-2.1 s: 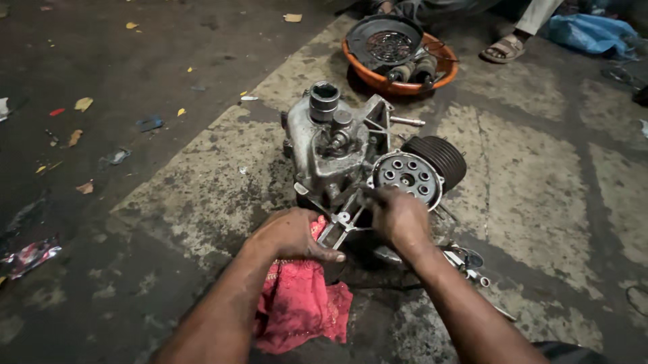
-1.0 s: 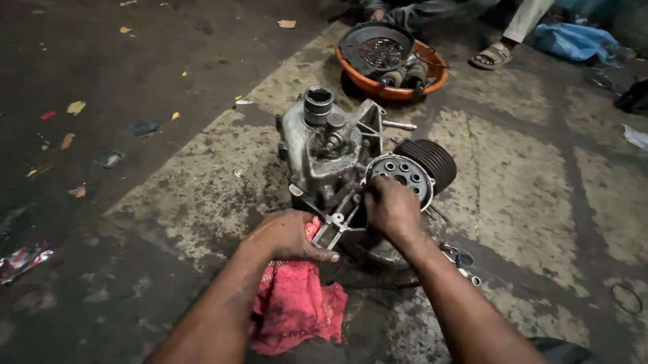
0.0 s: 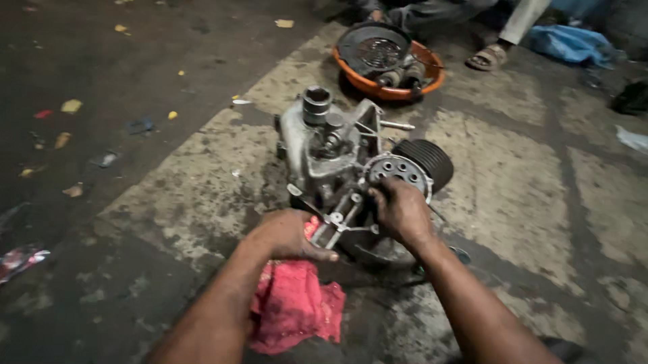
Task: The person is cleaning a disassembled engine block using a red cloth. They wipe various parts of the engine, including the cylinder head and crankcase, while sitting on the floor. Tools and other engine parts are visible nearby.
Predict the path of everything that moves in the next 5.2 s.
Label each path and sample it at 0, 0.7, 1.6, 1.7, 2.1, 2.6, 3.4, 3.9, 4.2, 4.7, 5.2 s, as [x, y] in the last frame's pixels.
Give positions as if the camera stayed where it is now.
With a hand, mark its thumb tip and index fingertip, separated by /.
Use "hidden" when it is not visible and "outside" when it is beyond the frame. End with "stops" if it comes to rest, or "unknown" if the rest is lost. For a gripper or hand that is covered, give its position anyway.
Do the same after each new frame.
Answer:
small dark scrubbing brush: [374, 190] [342, 238] [398, 228] [413, 218] [415, 235] [426, 216] [446, 204] [423, 224] [409, 237] [405, 230] [388, 237]
right hand: [370, 198]/[373, 193] [349, 242]/[349, 227] [400, 232]/[400, 221] [413, 225]/[412, 214] [421, 233]/[418, 222] [419, 212]/[421, 206] [445, 202]/[443, 192] [407, 249]/[404, 248] [406, 247]/[413, 222] [418, 236]/[407, 212] [396, 246]/[392, 232]

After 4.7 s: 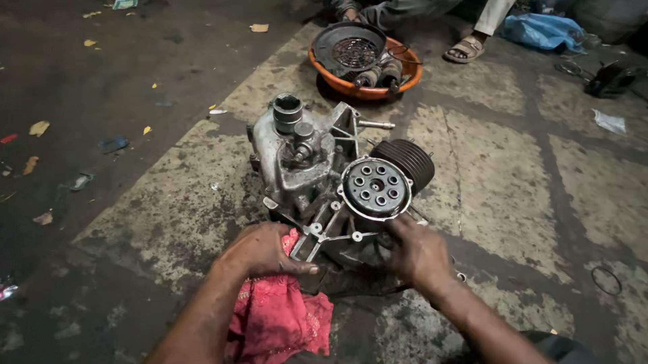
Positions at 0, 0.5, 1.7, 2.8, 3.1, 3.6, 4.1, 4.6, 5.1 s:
small dark scrubbing brush: [386, 237] [369, 245] [380, 220] [383, 224] [384, 224] [362, 231] [352, 240] [314, 249] [303, 252]
right hand: [400, 242]/[387, 218] [378, 255]/[373, 240] [388, 240]/[372, 220] [392, 228]/[378, 218] [386, 233]/[380, 218] [366, 231]/[373, 219] [345, 242]/[353, 233] [320, 254]/[318, 236] [315, 243]/[311, 253]

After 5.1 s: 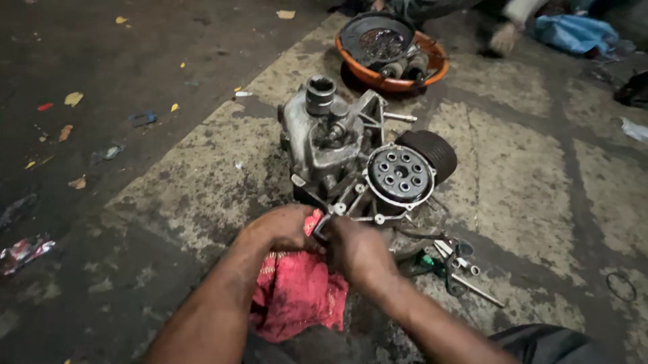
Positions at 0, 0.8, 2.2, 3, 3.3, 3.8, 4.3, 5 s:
small dark scrubbing brush: [326, 231] [345, 217] [338, 203] [335, 225] [324, 219] [332, 227] [343, 209] [335, 197]
left hand: [322, 255]/[320, 226] [314, 250]/[317, 225] [321, 254]/[319, 220] [316, 247]/[317, 220] [311, 247]/[314, 224] [318, 256]/[313, 223] [322, 253]/[317, 225] [311, 246]/[317, 221]
right hand: [339, 223]/[334, 233] [336, 215]/[345, 209] [349, 216]/[345, 207] [329, 228]/[337, 215] [330, 237]/[338, 228] [330, 235]/[330, 222] [340, 216]/[346, 210] [338, 214]/[342, 206]

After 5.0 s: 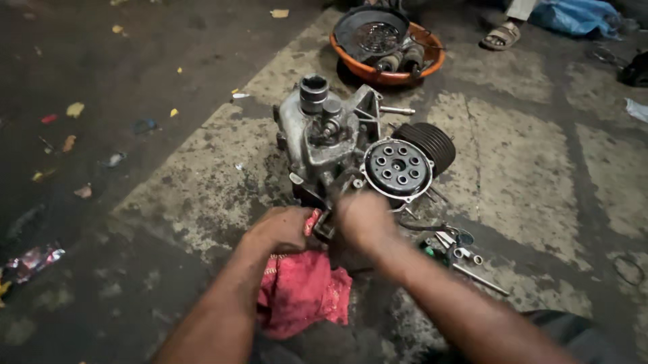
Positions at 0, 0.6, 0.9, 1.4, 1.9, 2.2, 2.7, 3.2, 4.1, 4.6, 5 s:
small dark scrubbing brush: [336, 197] [343, 203] [387, 176] [372, 153] [359, 166] [369, 157] [335, 146] [370, 167] [362, 166] [322, 157] [363, 148]
left hand: [314, 247]/[319, 222] [321, 252]/[317, 224] stops
right hand: [340, 213]/[344, 205] [331, 215]/[351, 210] [389, 172]/[407, 160] [369, 155]/[376, 147] [365, 169]/[367, 144] [374, 152]/[376, 146] [362, 156]/[337, 138] [372, 168]/[381, 156] [368, 181]/[357, 162] [343, 163]/[319, 157] [364, 154]/[362, 145]

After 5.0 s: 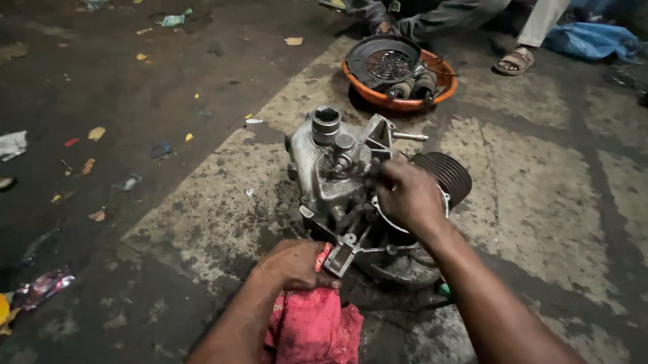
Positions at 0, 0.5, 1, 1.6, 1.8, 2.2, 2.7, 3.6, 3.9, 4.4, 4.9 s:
small dark scrubbing brush: [379, 180] [384, 186] [377, 176] [379, 171] [377, 170] [393, 158] [378, 144] [364, 155] [357, 159] [372, 143] [377, 155]
left hand: [338, 291]/[330, 259] [339, 291]/[329, 262] [336, 288]/[328, 258] [338, 288]/[328, 259] [339, 287]/[329, 256] [338, 288]/[328, 256] [338, 286]/[328, 255] [338, 289]/[329, 260] [337, 287]/[330, 258] [335, 288]/[326, 259] [324, 284]/[325, 256]
right hand: [379, 187]/[378, 177] [390, 194]/[385, 182] [370, 191]/[372, 179] [372, 181]/[379, 175] [369, 179]/[379, 157] [381, 161]/[388, 163] [370, 144]/[378, 147] [370, 154]/[361, 148] [369, 153]/[360, 146] [373, 142]/[372, 135] [363, 148]/[371, 148]

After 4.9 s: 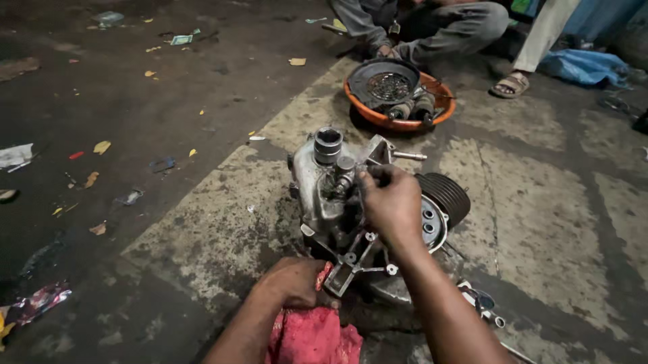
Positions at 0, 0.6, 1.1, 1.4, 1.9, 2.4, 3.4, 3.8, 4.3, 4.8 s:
metal engine block: [364, 213] [367, 215] [362, 213] [362, 223] [374, 235] [388, 241] [373, 222] [387, 206] stops
red cloth: [313, 336] [313, 342] [316, 342] [325, 348] [307, 331] [307, 244] [258, 273] [266, 221] [291, 220] [294, 221]
small dark scrubbing brush: [376, 175] [376, 159] [430, 212] [417, 210] [472, 269] [438, 310] [409, 285] [366, 260] [426, 255] [409, 240]
left hand: [322, 303]/[324, 274] [337, 312]/[326, 278] [344, 308]/[333, 284] [379, 338]/[366, 309] [313, 288]/[318, 260] [335, 195]/[316, 155] [226, 237]/[220, 200] [363, 201]/[342, 161] [361, 195]/[342, 162] [360, 196]/[340, 166]
right hand: [361, 168]/[370, 169] [365, 154]/[372, 157] [415, 211]/[417, 211] [413, 206]/[412, 204] [490, 252]/[477, 253] [427, 288]/[433, 298] [418, 280]/[421, 277] [375, 254]/[375, 253] [426, 250]/[422, 253] [417, 237]/[419, 231]

